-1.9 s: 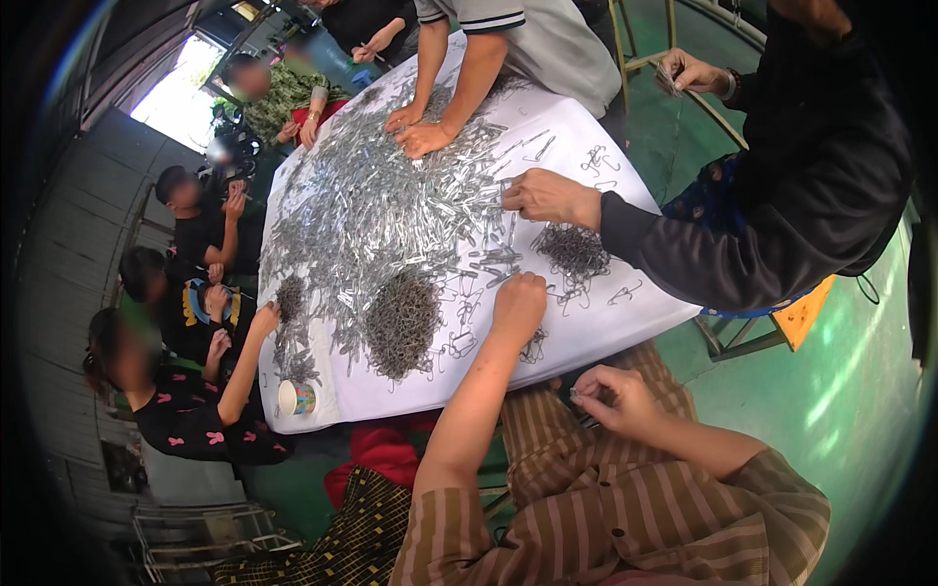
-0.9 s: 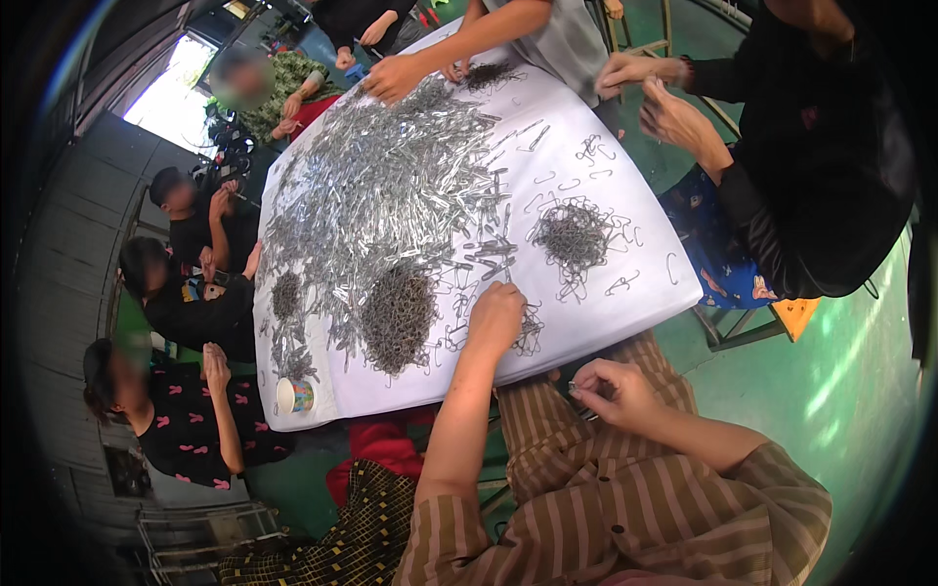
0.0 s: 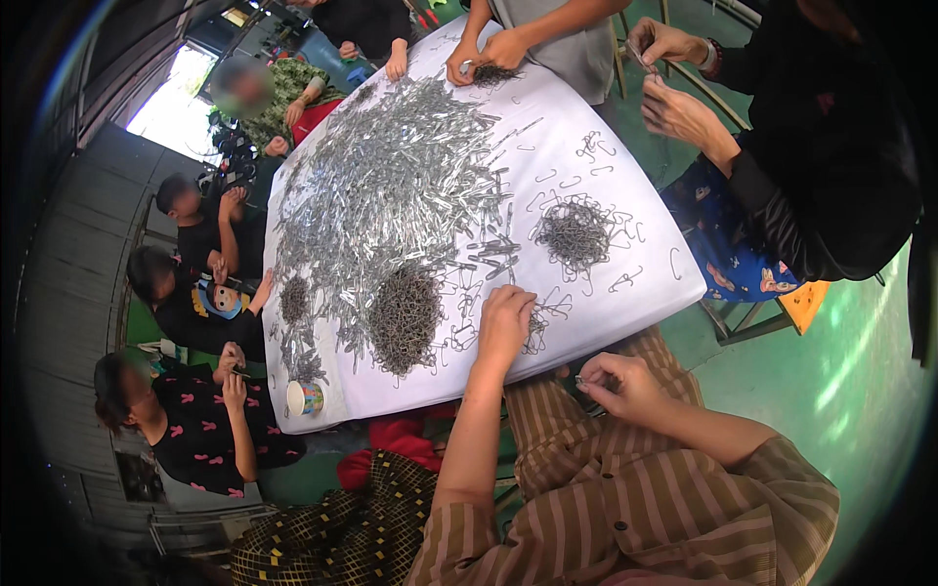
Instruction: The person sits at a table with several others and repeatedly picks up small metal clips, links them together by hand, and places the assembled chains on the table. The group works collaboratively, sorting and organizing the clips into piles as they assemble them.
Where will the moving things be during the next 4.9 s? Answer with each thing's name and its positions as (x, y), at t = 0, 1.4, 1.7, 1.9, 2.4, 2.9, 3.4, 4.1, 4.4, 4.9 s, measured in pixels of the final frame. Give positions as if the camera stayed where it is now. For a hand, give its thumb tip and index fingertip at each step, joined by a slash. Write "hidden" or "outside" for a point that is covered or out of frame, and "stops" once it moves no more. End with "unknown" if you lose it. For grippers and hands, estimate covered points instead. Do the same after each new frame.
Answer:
small wire hook: hidden hidden hidden hidden hidden (525, 242) (549, 295) (578, 367) hidden hidden
left hand: (533, 305)/(533, 296) (612, 307)/(612, 284) (616, 317)/(618, 298) (582, 329)/(578, 316) (561, 314)/(552, 300) (541, 252)/(538, 249) (541, 292)/(540, 292) (579, 372)/(577, 366) (579, 384)/(574, 380) (582, 383)/(578, 381)

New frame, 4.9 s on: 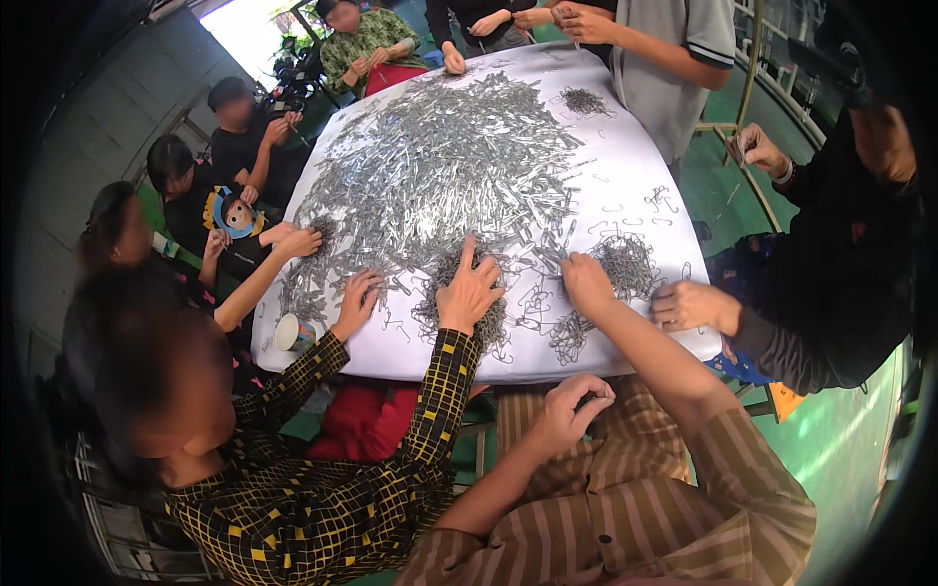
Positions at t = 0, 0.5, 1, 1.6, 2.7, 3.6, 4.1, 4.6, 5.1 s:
linked metal clip chain: (607, 396) (607, 381) (608, 377) (627, 369) (605, 370) (603, 381) (606, 380) stops
flat silver metal clip: (564, 256) (601, 323) (617, 368) hidden hidden hidden hidden hidden hidden
left hand: (603, 398)/(600, 395) (603, 383)/(598, 381) (607, 393)/(603, 384) (621, 292)/(617, 273) (529, 294)/(530, 295) (485, 314)/(474, 303) (506, 339)/(511, 326) (529, 332)/(532, 315) (479, 360)/(473, 346)
right hand: (571, 278)/(568, 273) (597, 327)/(601, 323) (611, 367)/(616, 362) (625, 379)/(633, 376) (608, 383)/(613, 378) (607, 391)/(613, 384) (608, 389)/(614, 383) stops

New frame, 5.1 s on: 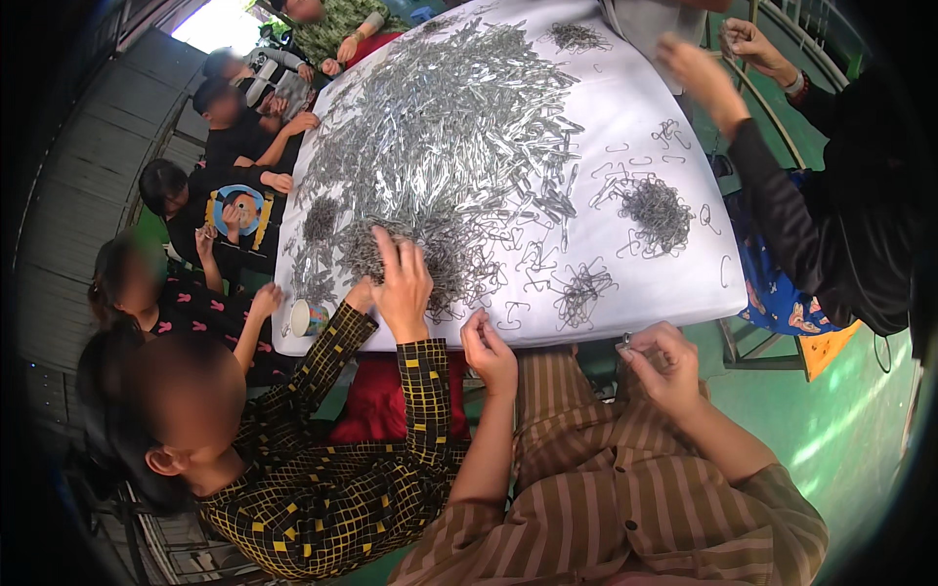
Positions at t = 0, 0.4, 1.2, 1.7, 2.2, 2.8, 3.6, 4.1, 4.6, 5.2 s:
linked metal clip chain: (624, 343) (623, 344) (625, 347) (625, 347) (623, 347) (621, 346) (605, 351) (603, 363) (603, 364) (587, 341)
small wire hook: hidden hidden hidden hidden hidden (564, 262) (599, 341) hidden hidden hidden
flat silver metal clip: hidden hidden hidden hidden hidden hidden hidden hidden (578, 181) (583, 296)
left hand: (488, 326)/(480, 311) (514, 325)/(505, 305) (529, 296)/(529, 286) (537, 309)/(531, 304) (531, 304)/(531, 305) (574, 280)/(570, 275) (591, 349)/(590, 343) (595, 364)/(595, 361) (595, 364)/(593, 361) (584, 342)/(578, 338)
right hand: (628, 351)/(633, 348) (627, 354)/(632, 350) (628, 358)/(636, 354) (630, 357)/(637, 353) (629, 356)/(635, 352) (625, 358)/(632, 352) (613, 366)/(616, 357) (593, 263)/(594, 246) (578, 206)/(576, 207) (578, 299)/(587, 295)

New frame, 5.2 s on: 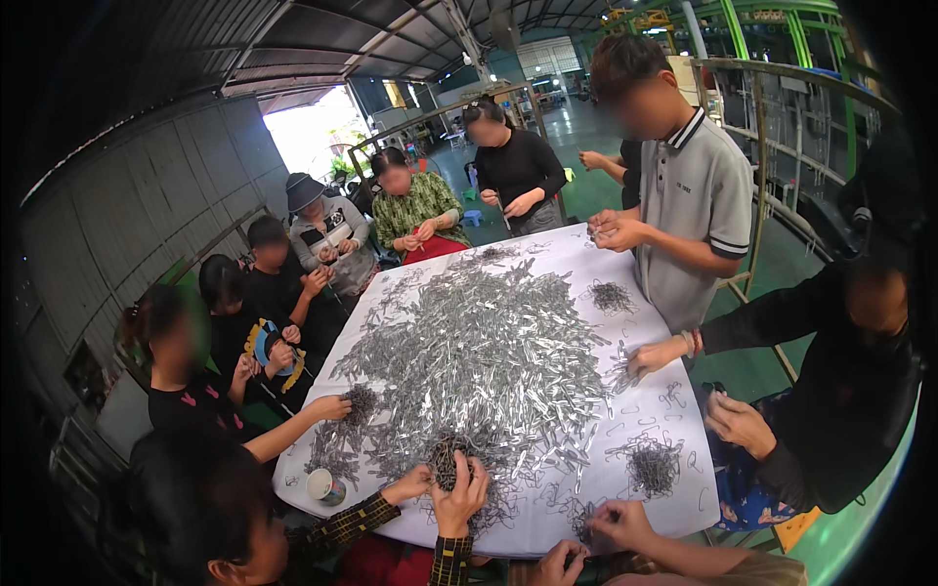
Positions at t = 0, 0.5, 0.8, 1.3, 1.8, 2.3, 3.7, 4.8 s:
linked metal clip chain: (583, 552) (582, 545) (577, 539) (587, 553) (607, 566) (608, 570) (610, 569) (616, 568)
flat silver metal clip: (589, 522) (585, 534) (579, 529) (591, 541) hidden hidden hidden hidden
left hand: (580, 553)/(576, 550) (579, 544)/(575, 540) (581, 543)/(576, 538) (583, 569)/(579, 563) (588, 554)/(576, 534) (608, 521)/(604, 503) (560, 518)/(566, 502) (510, 516)/(520, 509)
right hand: (585, 524)/(592, 521) (582, 535)/(587, 534) (575, 533)/(581, 529) (588, 547)/(596, 547) (601, 574)/(610, 573) (602, 577)/(612, 577) (606, 577)/(614, 576) (611, 574)/(620, 573)

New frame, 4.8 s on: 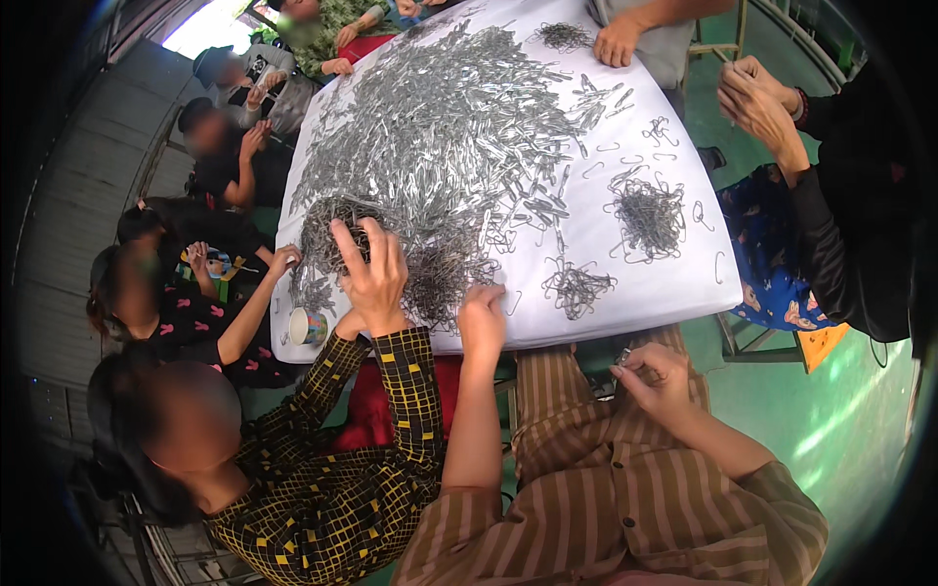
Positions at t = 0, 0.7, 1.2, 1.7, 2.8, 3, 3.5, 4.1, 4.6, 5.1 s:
left hand: (490, 298)/(499, 287) (564, 254)/(548, 232) (585, 284)/(574, 264) (587, 284)/(580, 270) (588, 283)/(577, 268) (529, 269)/(499, 257) (456, 290)/(452, 297) (425, 305)/(416, 310) (432, 308)/(413, 305) (430, 306)/(416, 301)

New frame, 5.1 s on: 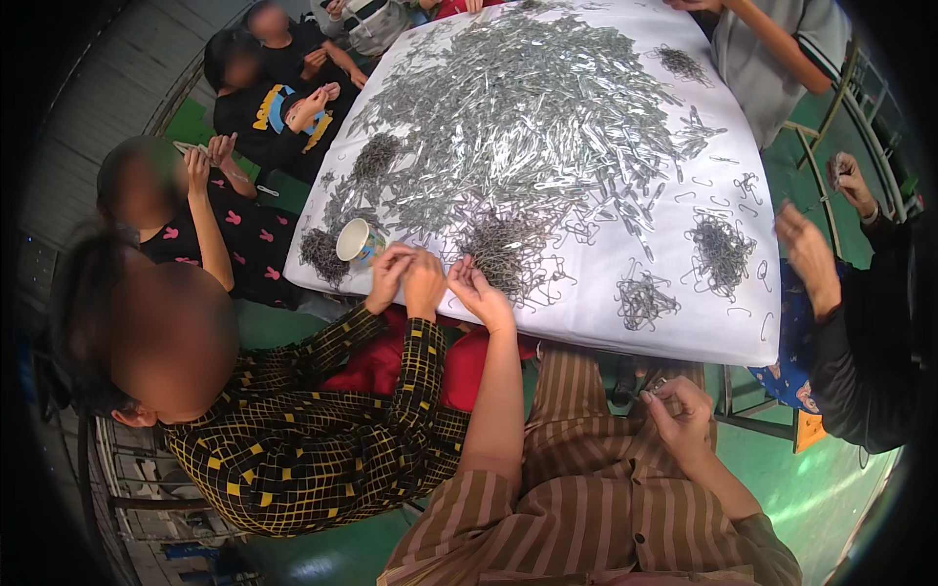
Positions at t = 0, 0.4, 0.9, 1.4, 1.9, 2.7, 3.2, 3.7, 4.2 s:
left hand: (473, 271)/(460, 261) (473, 268)/(462, 260) (541, 240)/(534, 228) (682, 277)/(680, 276) (675, 289)/(674, 281) (664, 303)/(662, 301) stops

